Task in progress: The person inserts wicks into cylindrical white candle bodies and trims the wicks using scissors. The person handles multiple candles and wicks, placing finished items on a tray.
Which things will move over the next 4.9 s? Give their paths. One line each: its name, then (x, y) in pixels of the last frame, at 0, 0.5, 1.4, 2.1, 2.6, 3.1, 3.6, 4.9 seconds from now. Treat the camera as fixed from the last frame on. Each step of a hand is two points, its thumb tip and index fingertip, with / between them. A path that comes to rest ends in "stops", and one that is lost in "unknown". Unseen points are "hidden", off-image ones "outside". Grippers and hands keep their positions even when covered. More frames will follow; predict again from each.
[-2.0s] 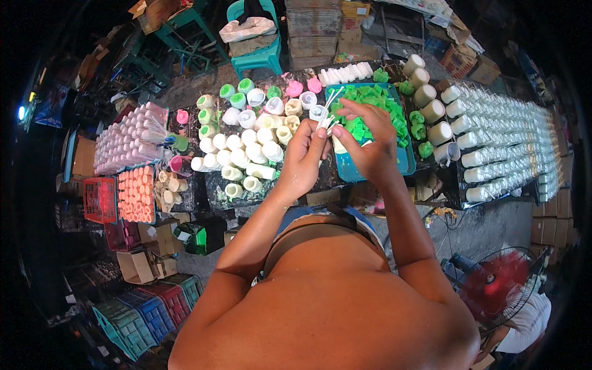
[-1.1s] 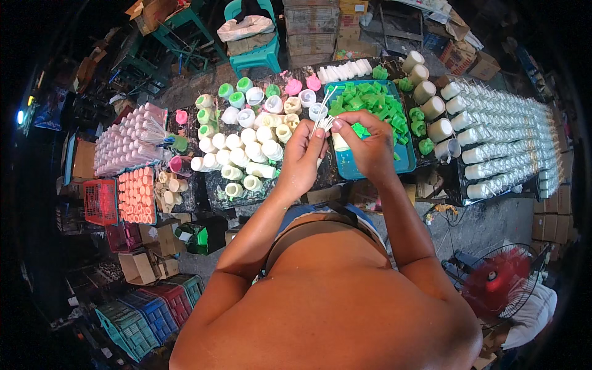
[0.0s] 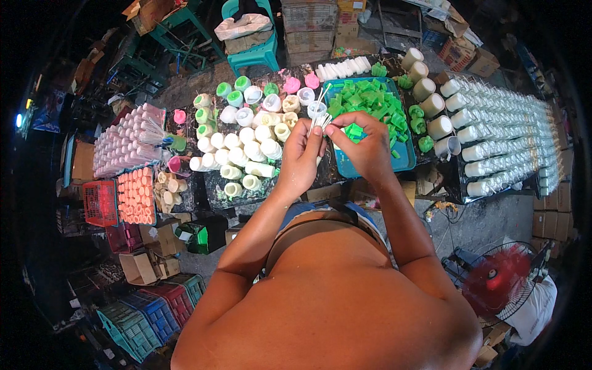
right hand: (331, 130)/(336, 125) (332, 126)/(337, 125) (331, 125)/(335, 118) (330, 127)/(333, 121) (334, 122)/(338, 120) (333, 125)/(336, 114) (326, 126)/(326, 116) (329, 126)/(327, 113)

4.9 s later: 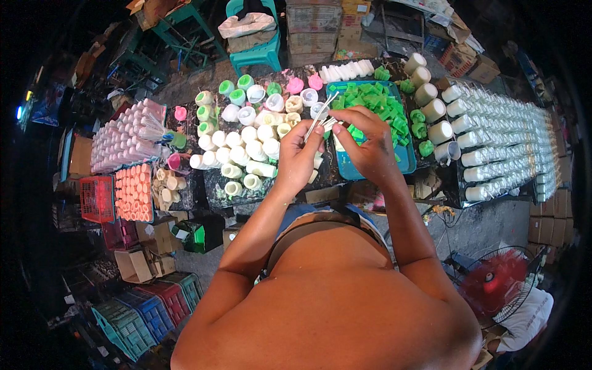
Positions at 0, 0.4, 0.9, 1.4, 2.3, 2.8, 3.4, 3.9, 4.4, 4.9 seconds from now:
bundle of white wicks: (321, 121) (321, 123) (322, 121) (326, 123) (322, 119) (322, 121) (327, 132) stops
left hand: (320, 129)/(326, 129) (325, 132)/(329, 134) (323, 130)/(329, 135) (327, 131)/(332, 131) (321, 126)/(329, 130) (319, 125)/(327, 132) (328, 137)/(332, 145) (331, 134)/(335, 138) stops
right hand: (337, 128)/(336, 115) (335, 124)/(340, 120) (337, 124)/(339, 117) (334, 126)/(337, 121) (334, 133)/(329, 109) (328, 142)/(330, 105) (340, 114)/(346, 114) (334, 124)/(338, 117) (333, 131)/(333, 118) (331, 136)/(333, 126)

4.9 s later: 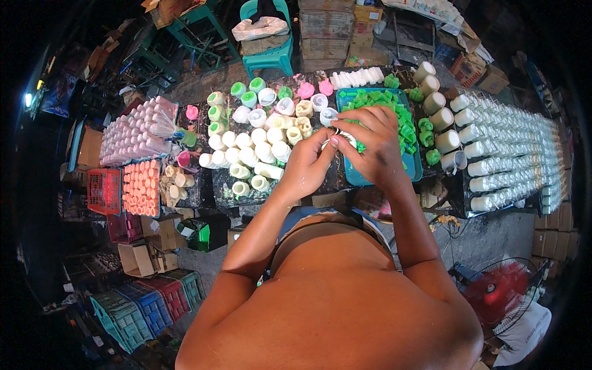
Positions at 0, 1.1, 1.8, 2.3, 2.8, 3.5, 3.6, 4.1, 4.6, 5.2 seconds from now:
bundle of white wicks: (333, 138) (336, 138) (339, 138) (334, 131) (339, 138) (294, 175) (286, 179) (211, 184) (188, 182) (185, 196)
left hand: (336, 140)/(339, 140) (331, 140)/(332, 142) (334, 139)/(337, 144) (329, 132)/(331, 138) (337, 143)/(340, 146) (292, 175)/(301, 177) (280, 177)/(289, 176) (206, 178)/(217, 176) (171, 168)/(178, 163) (177, 187)/(183, 184)
right hand: (338, 139)/(340, 130) (347, 128)/(347, 121) (347, 137)/(351, 132) (340, 146)/(335, 116) (342, 135)/(344, 133) (282, 160)/(293, 167) (269, 167)/(281, 172) (217, 153)/(213, 153) (190, 179)/(192, 184) (184, 191)/(187, 191)

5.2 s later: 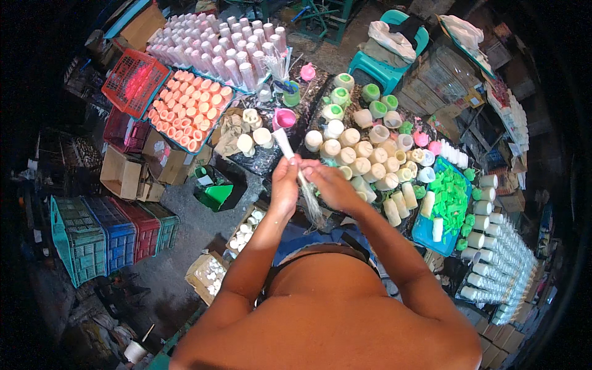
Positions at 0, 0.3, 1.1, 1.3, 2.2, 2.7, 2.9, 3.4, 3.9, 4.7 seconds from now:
bundle of white wicks: (298, 176) (260, 190) (299, 182) (324, 182) (359, 205) (368, 214) (369, 211) (377, 198) (388, 204) (406, 189)
blue-handled scissors: (285, 87) (285, 87) (377, 181) (392, 236) (372, 209) (369, 210) (386, 217) stops
white cylindrical candle mold: (388, 181) (388, 181) (388, 181) (388, 181) (388, 181) (388, 181) (388, 181) (391, 186) (429, 195) (424, 203)
left hand: (292, 157)/(302, 159) (256, 179)/(261, 180) (301, 165)/(307, 167) (330, 167)/(334, 172) (360, 189)/(365, 195) (370, 200)/(374, 205) (370, 200)/(374, 203) (380, 190)/(378, 199) (398, 184)/(400, 191) (406, 188)/(407, 188)
right hand: (306, 171)/(301, 170) (304, 86)/(306, 83) (387, 174)/(379, 174) (398, 232)/(392, 235) (371, 221)/(371, 216) (368, 218)/(368, 212) (376, 201)/(385, 192) (381, 189)/(394, 181) (434, 189)/(421, 184) (424, 194)/(422, 184)

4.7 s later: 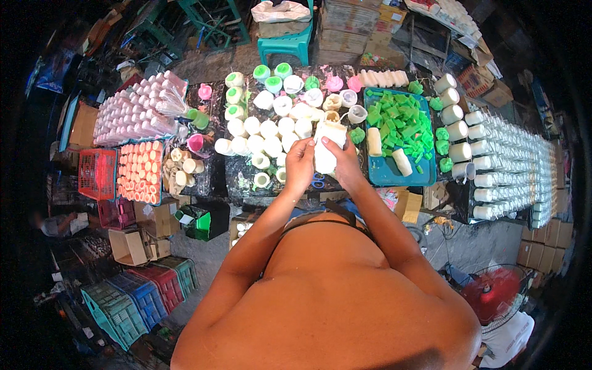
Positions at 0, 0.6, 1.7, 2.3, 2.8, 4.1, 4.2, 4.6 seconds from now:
bundle of white wicks: (313, 143) (315, 134) (327, 137) (320, 143) (317, 129) (268, 156) (270, 155) (316, 156)
white cylindrical candle mold: (328, 148) (329, 145) (350, 132) (343, 132) (340, 135) (312, 146) stops
left hand: (310, 143)/(316, 142) (313, 136)/(319, 141) (320, 148)/(321, 143) (318, 148)/(315, 145) (302, 149)/(300, 148) (263, 167)/(268, 173) (264, 167)/(270, 172) (296, 173)/(298, 180)
right hand: (324, 139)/(328, 129) (327, 135)/(321, 126) (358, 113)/(348, 110) (351, 114)/(343, 108) (344, 117)/(337, 113) (318, 180)/(318, 175) (317, 184)/(319, 180) (317, 195)/(321, 190)

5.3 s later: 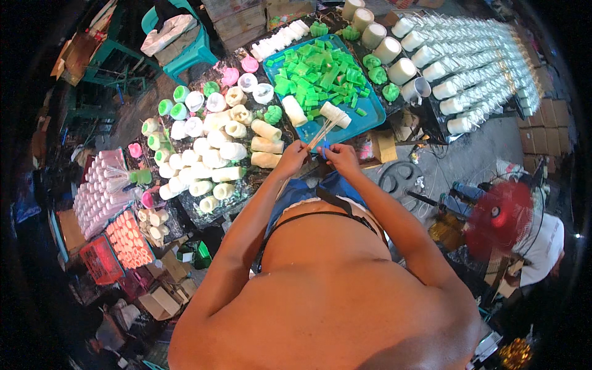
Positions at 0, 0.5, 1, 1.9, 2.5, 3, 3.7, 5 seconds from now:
bundle of white wicks: (317, 137) (322, 131) (323, 131) (323, 129) (332, 133) (328, 128) (328, 123) (336, 118)
blue-handled scissors: (321, 152) (335, 134) (340, 152) (327, 152) (329, 155) (326, 151) (330, 147) (332, 155)
left hand: (309, 147)/(308, 149) (315, 143)/(312, 146) (315, 143)/(316, 146) (314, 143)/(313, 148) (318, 143)/(317, 146) (314, 140)/(314, 142) (316, 133)/(314, 135) (315, 128)/(314, 128)
right hand: (320, 150)/(324, 156) (332, 136)/(331, 142) (334, 153)/(343, 163) (326, 154)/(333, 165) (325, 157)/(330, 167) (325, 152)/(330, 164) (327, 149)/(332, 158) (324, 144)/(330, 151)

